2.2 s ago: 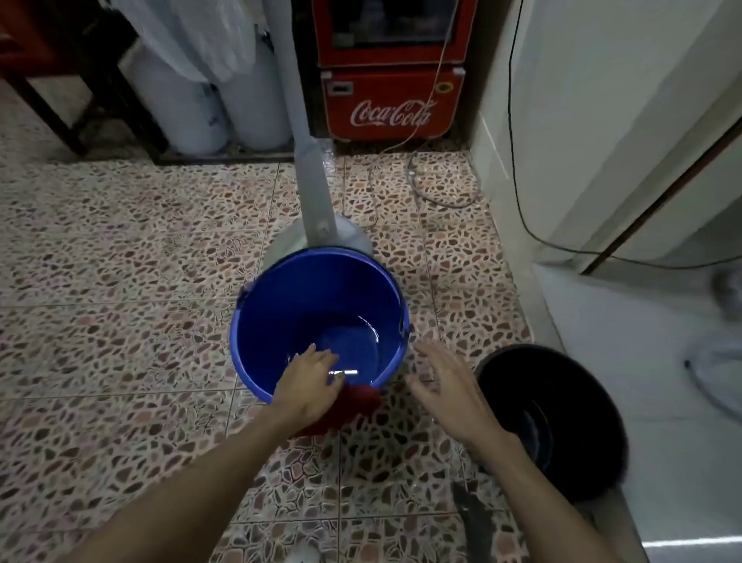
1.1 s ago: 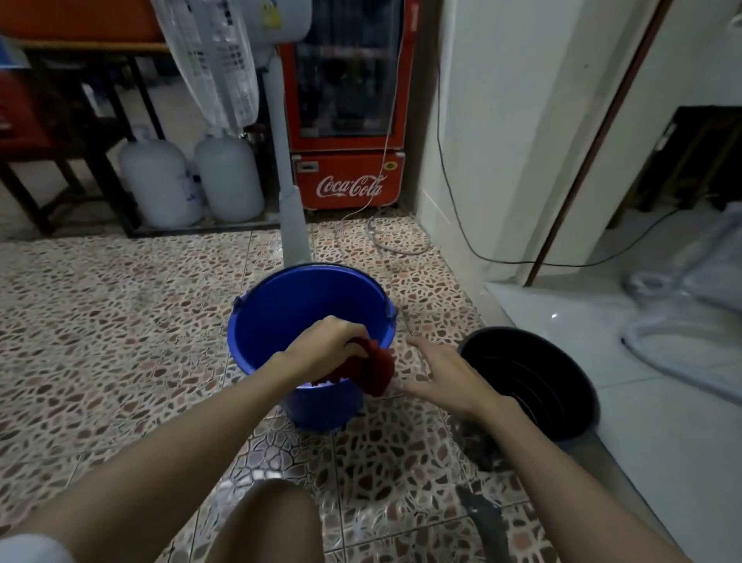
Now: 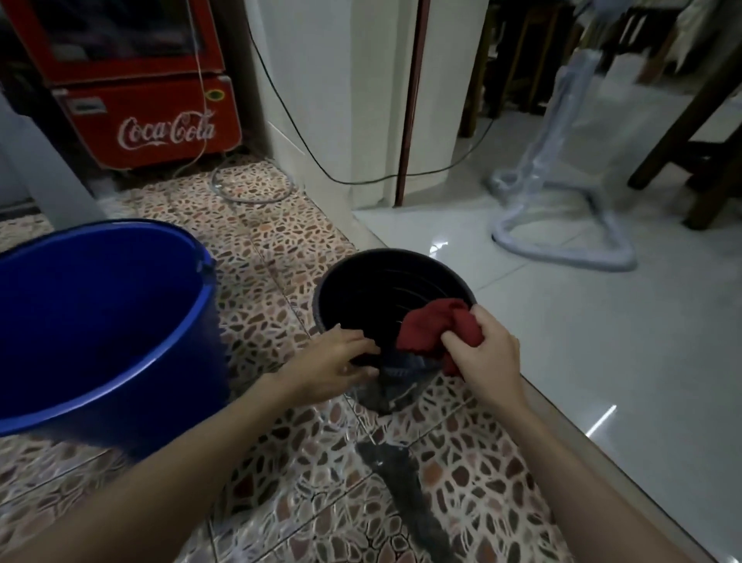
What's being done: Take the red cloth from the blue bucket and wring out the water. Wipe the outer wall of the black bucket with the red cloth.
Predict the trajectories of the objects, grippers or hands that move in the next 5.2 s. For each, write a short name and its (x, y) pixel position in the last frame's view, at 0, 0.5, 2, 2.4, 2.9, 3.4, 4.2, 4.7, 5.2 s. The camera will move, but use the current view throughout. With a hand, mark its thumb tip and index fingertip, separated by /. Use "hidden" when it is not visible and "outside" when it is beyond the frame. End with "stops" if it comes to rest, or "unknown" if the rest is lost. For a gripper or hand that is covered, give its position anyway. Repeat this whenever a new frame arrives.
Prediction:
red cloth: (439, 329) (443, 304) (375, 342) (437, 348) (447, 353) (437, 352) (350, 324) (432, 358) (423, 366)
black bucket: (392, 325) (387, 324) (364, 352) (369, 356) (366, 365) (357, 354) (361, 357) (359, 369) (359, 364)
left hand: (374, 366)/(378, 347) (383, 376)/(391, 360) (343, 320)/(340, 282) (349, 305)/(345, 277) (334, 327)/(337, 302) (335, 330)/(332, 296) (332, 334)/(330, 299) (321, 322)/(328, 300) (333, 353)/(329, 315)
right hand: (445, 334)/(465, 344) (450, 305)/(458, 304) (378, 333)/(379, 309) (443, 336)/(443, 315) (448, 353)/(449, 348) (436, 359)/(439, 348) (344, 346)/(339, 322) (438, 337)/(437, 327) (436, 337)/(433, 325)

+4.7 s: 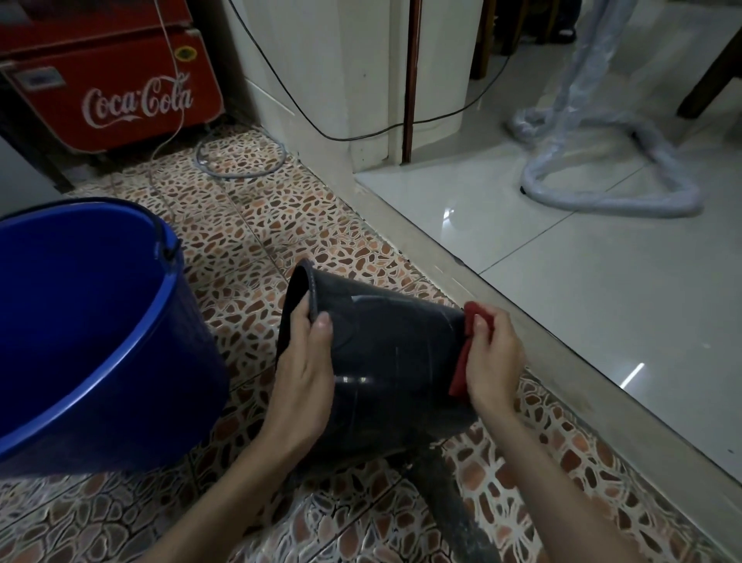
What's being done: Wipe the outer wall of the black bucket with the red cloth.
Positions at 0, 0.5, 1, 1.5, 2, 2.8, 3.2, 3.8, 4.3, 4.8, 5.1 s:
red cloth: (468, 342) (456, 353) (375, 334) (367, 302) (489, 350) (374, 326) (483, 353) (397, 321) (379, 321) (498, 353) (363, 330)
black bucket: (377, 362) (377, 356) (389, 354) (392, 355) (393, 361) (392, 367) (392, 370) (398, 348) (404, 360) (398, 368) (396, 364)
left hand: (319, 311)/(328, 280) (340, 353)/(331, 301) (332, 332)/(328, 291) (332, 298)/(357, 290) (329, 338)/(340, 306) unknown
right hand: (475, 317)/(471, 304) (471, 316)/(466, 301) (390, 303)/(385, 283) (373, 320)/(369, 290) (495, 318)/(492, 303) (384, 346)/(380, 317) (494, 316)/(485, 312) (399, 295)/(398, 276) (393, 322)/(391, 294) (509, 320)/(503, 314) (370, 338)/(364, 311)

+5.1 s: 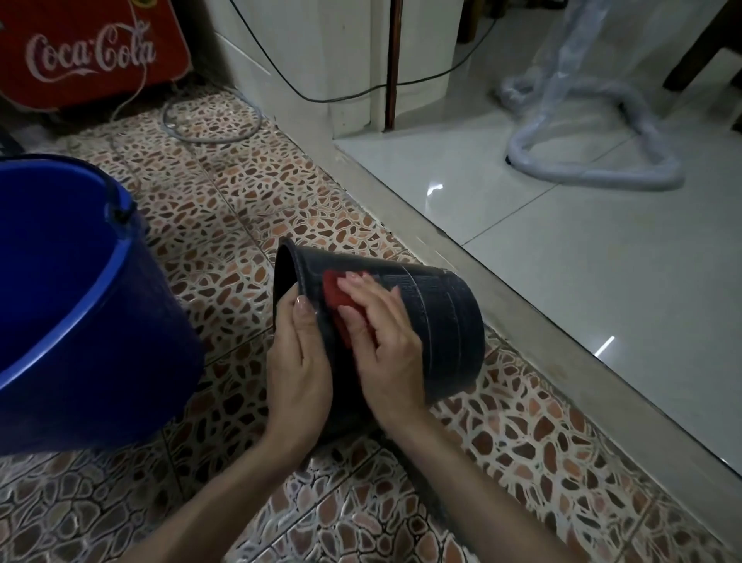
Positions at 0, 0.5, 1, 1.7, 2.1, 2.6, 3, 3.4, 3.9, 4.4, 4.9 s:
red cloth: (339, 300) (446, 320) (461, 315) (475, 326) (374, 319) (331, 299) (470, 318) (336, 298) (452, 303) (440, 294) (335, 283)
black bucket: (373, 334) (368, 336) (376, 347) (379, 342) (384, 336) (380, 348) (377, 345) (369, 339) (370, 346) (366, 354) (374, 348)
left hand: (303, 304)/(323, 283) (318, 325)/(315, 283) (308, 327)/(293, 277) (313, 313)/(314, 284) (315, 319)/(314, 278) (301, 292)/(306, 261) (320, 314)/(316, 278) (302, 293)/(324, 275) (302, 300)/(324, 276) (304, 337)/(320, 310) (314, 297)/(336, 274)
right hand: (345, 307)/(340, 279) (432, 300)/(428, 278) (461, 277)/(458, 269) (479, 292)/(473, 279) (389, 283)/(385, 266) (340, 304)/(336, 280) (479, 285)/(474, 276) (343, 301)/(342, 275) (441, 280)/(439, 264) (451, 293)/(447, 282) (352, 287)/(348, 268)

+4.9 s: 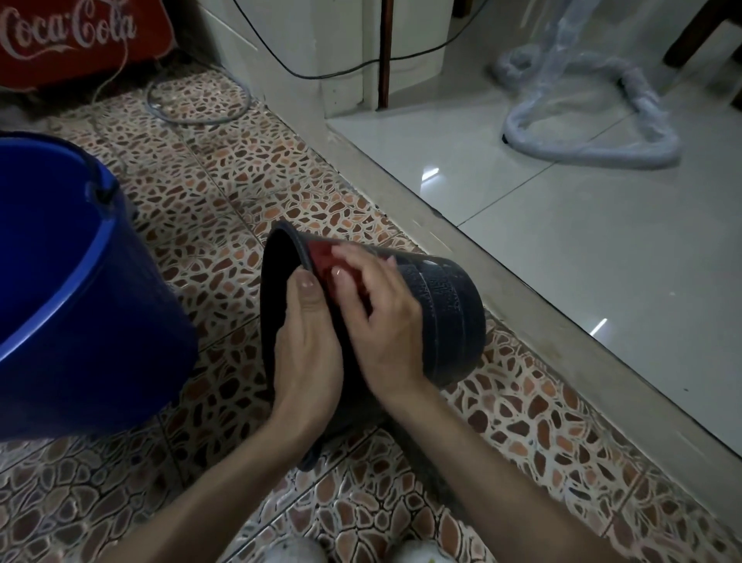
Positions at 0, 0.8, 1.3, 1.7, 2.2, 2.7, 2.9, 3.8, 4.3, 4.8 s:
red cloth: (328, 262) (323, 260) (454, 298) (357, 250) (346, 313) (445, 296) (463, 266) (356, 315) (476, 280) (363, 279)
left hand: (306, 276)/(329, 254) (309, 281)/(321, 250) (307, 267)/(310, 237) (331, 304)/(322, 256) (300, 302)/(298, 261) (315, 344)/(303, 299) (317, 320)/(325, 281) (292, 282)/(302, 260) (322, 315)/(338, 295) (298, 302)/(320, 284)
right hand: (345, 266)/(341, 247) (337, 257)/(334, 241) (461, 281)/(459, 262) (369, 247)/(364, 233) (359, 326)/(352, 298) (451, 261)/(448, 258) (474, 263)/(469, 251) (366, 326)/(360, 298) (491, 279)/(482, 275) (385, 280)/(378, 261)

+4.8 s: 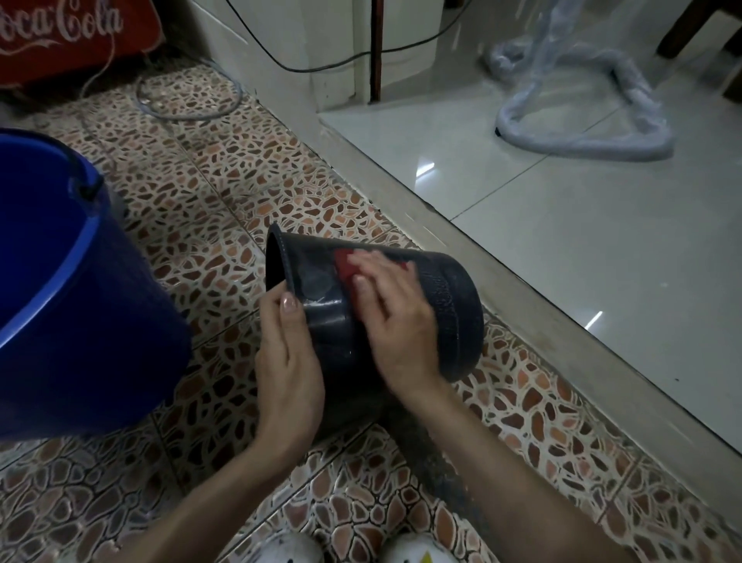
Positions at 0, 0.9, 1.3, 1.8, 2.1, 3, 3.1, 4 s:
red cloth: (354, 274) (431, 285) (307, 281) (461, 274) (321, 280) (427, 300) (466, 294) (383, 289)
black bucket: (369, 323) (354, 328) (370, 331) (359, 335) (368, 336) (365, 334) (371, 334) (373, 332)
left hand: (287, 297)/(310, 279) (296, 319)/(296, 283) (285, 292)/(310, 267) (278, 285)/(303, 272) (282, 289)/(304, 265) (298, 311)/(322, 297) (304, 305)/(334, 308) (289, 275)/(325, 260)
right hand: (376, 274)/(369, 256) (432, 251)/(423, 247) (318, 296)/(310, 271) (458, 270)/(451, 251) (332, 282)/(325, 260) (438, 266)/(432, 251) (481, 263)/(472, 252) (382, 281)/(372, 262)

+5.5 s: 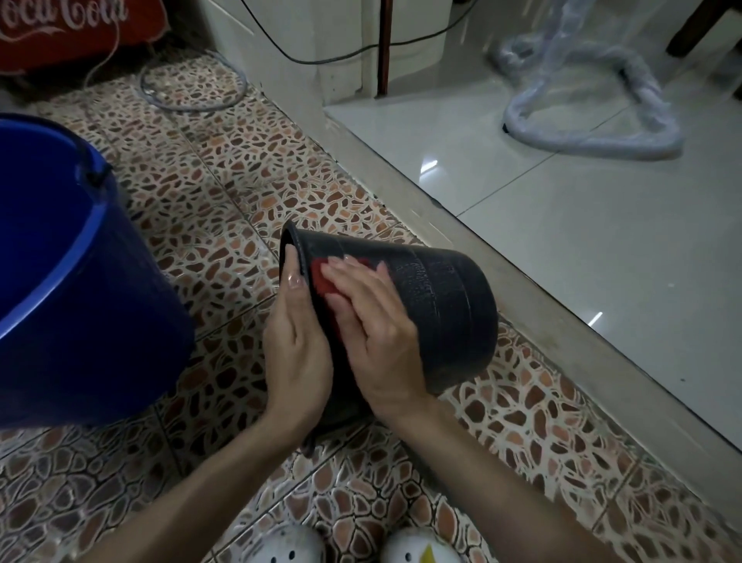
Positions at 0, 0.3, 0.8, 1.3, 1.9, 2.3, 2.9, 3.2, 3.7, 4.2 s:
red cloth: (327, 279) (437, 296) (350, 286) (384, 285) (483, 300) (360, 267) (323, 257) (469, 295) (380, 268) (314, 252)
black bucket: (383, 325) (371, 322) (381, 318) (374, 320) (382, 310) (390, 322) (383, 318) (379, 318) (375, 314) (383, 317)
left hand: (294, 278)/(296, 240) (314, 317)/(297, 271) (306, 300)/(299, 262) (276, 260)/(303, 253) (316, 283)/(308, 235) (321, 307)/(314, 269) (303, 275)/(310, 242) (305, 296)/(300, 258) (304, 293)/(309, 258) (306, 260)/(336, 247)
right hand: (330, 296)/(326, 269) (447, 250)/(438, 242) (352, 259)/(347, 239) (381, 265)/(373, 253) (490, 248)/(481, 242) (383, 264)/(384, 249) (349, 252)/(342, 235) (482, 262)/(476, 253) (405, 248)/(400, 236) (322, 248)/(318, 233)

